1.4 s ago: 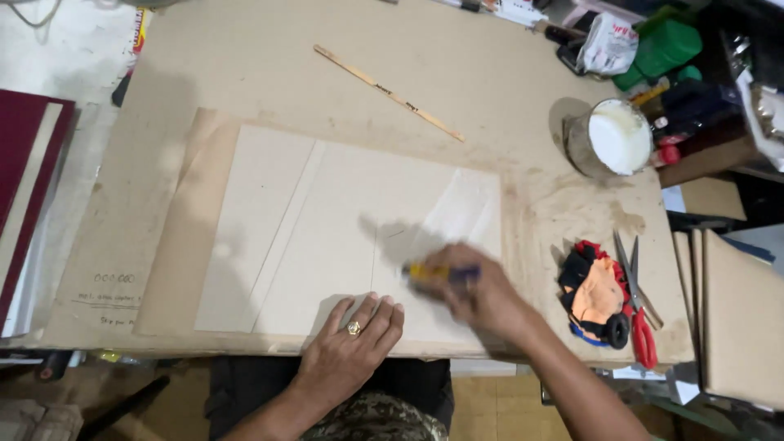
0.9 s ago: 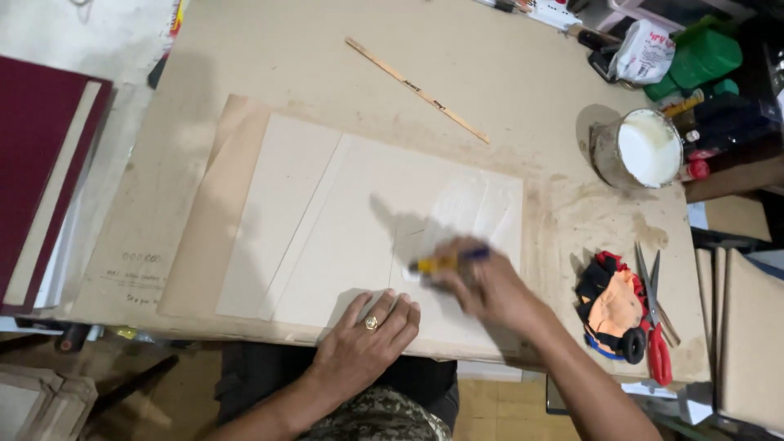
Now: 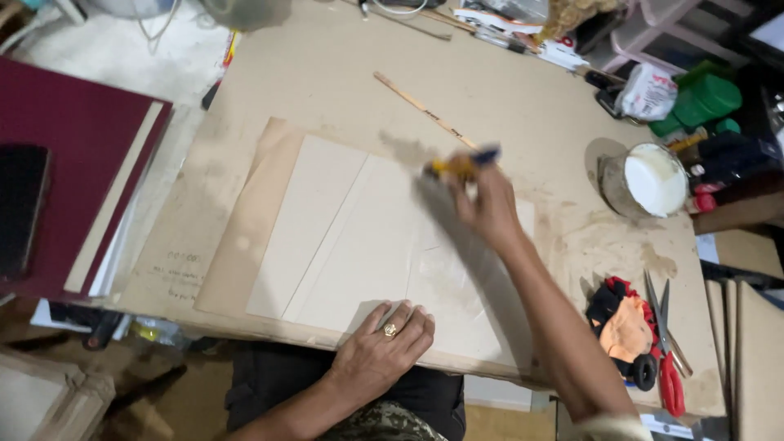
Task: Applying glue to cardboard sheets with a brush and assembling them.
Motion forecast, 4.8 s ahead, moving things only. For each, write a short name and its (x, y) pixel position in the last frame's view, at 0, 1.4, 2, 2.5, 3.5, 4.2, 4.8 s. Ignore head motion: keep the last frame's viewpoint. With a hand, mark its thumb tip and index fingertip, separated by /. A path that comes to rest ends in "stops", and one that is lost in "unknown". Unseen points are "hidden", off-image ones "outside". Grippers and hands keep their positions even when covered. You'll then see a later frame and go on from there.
glue brush with yellow and blue handle: (459, 164) (453, 226) (454, 283) (445, 369) (477, 371) (538, 324) (535, 373)
left hand: (418, 326)/(429, 313) (417, 334)/(429, 317) (416, 344)/(417, 302) (405, 202)/(422, 207) (398, 208)/(421, 214) (428, 260)/(422, 217) (424, 267)/(431, 208)
right hand: (453, 184)/(450, 163) (452, 237)/(440, 231) (440, 292)/(439, 277) (445, 360)/(437, 352) (470, 357)/(458, 354) (519, 316)/(504, 316) (532, 357)/(520, 352)

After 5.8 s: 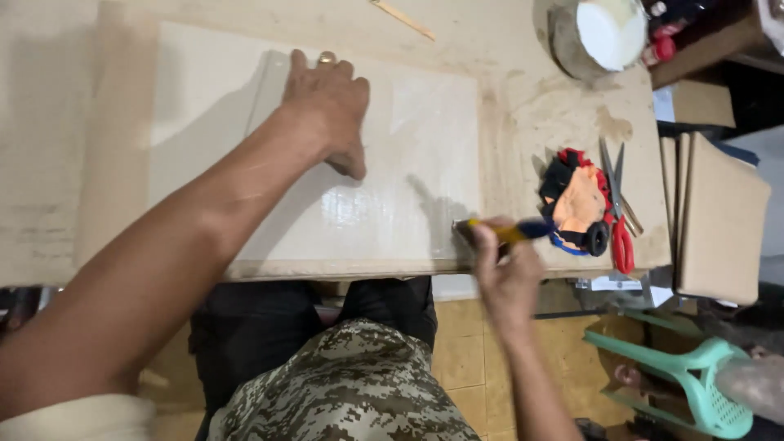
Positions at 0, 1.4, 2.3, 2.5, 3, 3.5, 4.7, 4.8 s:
glue brush with yellow and blue handle: (500, 232) (500, 170) (484, 70) (431, 121) (408, 60) (415, 32) (665, 5) outside
narrow cardboard strip: (263, 96) (263, 96) (263, 96) (263, 96) (263, 96) (263, 96) (263, 96) (250, 136)
left hand: (348, 174)/(352, 103) (356, 181)/(356, 107) (348, 184)/(350, 109) (347, 183)/(352, 113) (353, 186)/(350, 110) (355, 182)/(350, 104) (208, 248)/(177, 226) (201, 250)/(177, 228)
right hand: (477, 233)/(476, 233) (478, 175)/(479, 171) (460, 91)/(463, 77) (411, 147)/(407, 133) (389, 89)/(394, 62) (395, 67)/(400, 41) (644, 7)/(655, 6) (633, 3)/(648, 4)

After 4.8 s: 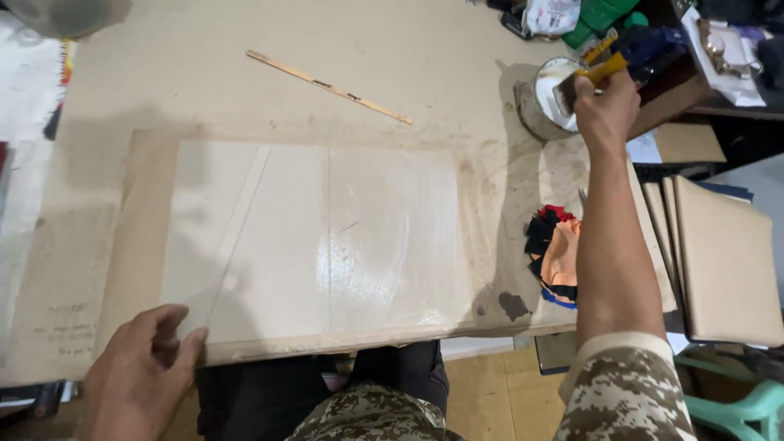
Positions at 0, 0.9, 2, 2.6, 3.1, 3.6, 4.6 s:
glue brush with yellow and blue handle: (603, 71) (571, 129) (216, 314) (410, 162) (385, 202) (210, 198) (508, 95)
narrow cardboard strip: (238, 239) (227, 274) (238, 271) outside (205, 280) (204, 257) hidden
left hand: (202, 335)/(181, 315) (222, 372)/(227, 375) (227, 371)/(243, 373) outside (159, 187)/(160, 170) (209, 336)/(193, 321) (203, 303)/(196, 267)
right hand: (581, 77)/(596, 76) (548, 131)/(558, 138) (214, 319)/(226, 322) (404, 172)/(400, 150) (383, 196)/(376, 200) (199, 225)/(198, 213) (487, 96)/(502, 86)

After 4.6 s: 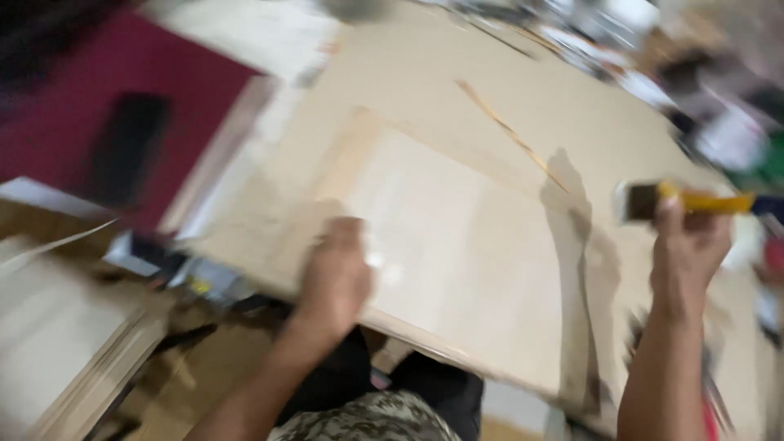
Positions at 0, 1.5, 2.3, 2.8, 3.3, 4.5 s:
glue brush with yellow and blue handle: (696, 202) outside (373, 223) (365, 249) (387, 253) (479, 195)
right hand: (675, 195)/(692, 192) (771, 256)/outside (382, 226)/(373, 226) (366, 243)/(365, 249) (409, 229)/(396, 247) (463, 212)/(460, 209)

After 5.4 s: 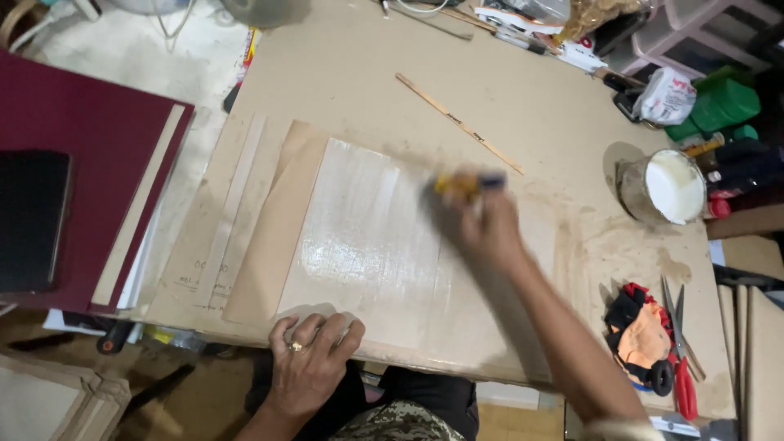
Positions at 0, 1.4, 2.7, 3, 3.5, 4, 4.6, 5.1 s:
glue brush with yellow and blue handle: (466, 184) (464, 185) (440, 266) (457, 307) (393, 282) (399, 305) (339, 335) (357, 262)
left hand: (327, 327)/(358, 323) (339, 323)/(356, 323) (351, 195)/(361, 203) (346, 191)/(370, 199) (352, 186)/(374, 197) (348, 184)/(372, 197) (350, 182)/(358, 194) (343, 176)/(360, 193)
right hand: (456, 206)/(452, 192) (450, 197)/(440, 189) (433, 282)/(427, 267) (426, 333)/(421, 326) (381, 288)/(378, 278) (390, 306)/(384, 293) (335, 334)/(335, 321) (328, 285)/(323, 280)

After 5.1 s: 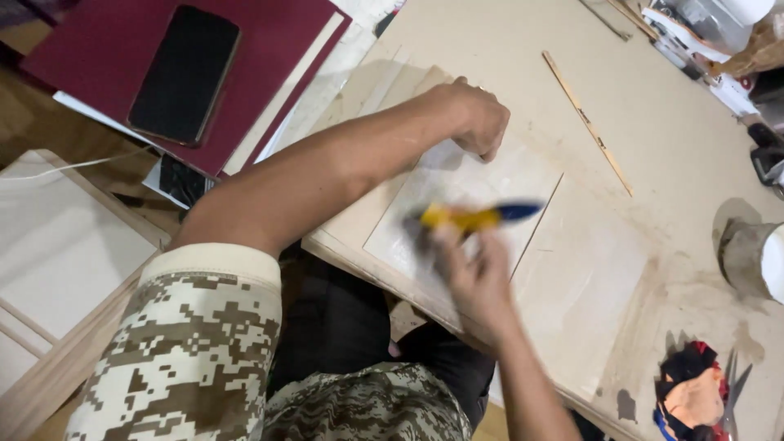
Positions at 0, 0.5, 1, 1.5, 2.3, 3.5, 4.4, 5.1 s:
glue brush with yellow and blue handle: (472, 218) (465, 165) (452, 168) (457, 262) (632, 337) (479, 123) (747, 319) outside
left hand: (468, 134)/(477, 156) (487, 142)/(488, 156) (474, 130)/(488, 159) (484, 142)/(478, 148) (489, 201)/(489, 169) (455, 316)/(444, 285) (476, 287)/(479, 254) (503, 299)/(518, 250)
right hand: (437, 230)/(430, 224) (443, 189)/(445, 199) (429, 195)/(430, 182) (444, 262)/(433, 256) (592, 330)/(609, 318) (471, 143)/(454, 137) (758, 317)/(738, 308) (711, 342)/(702, 327)

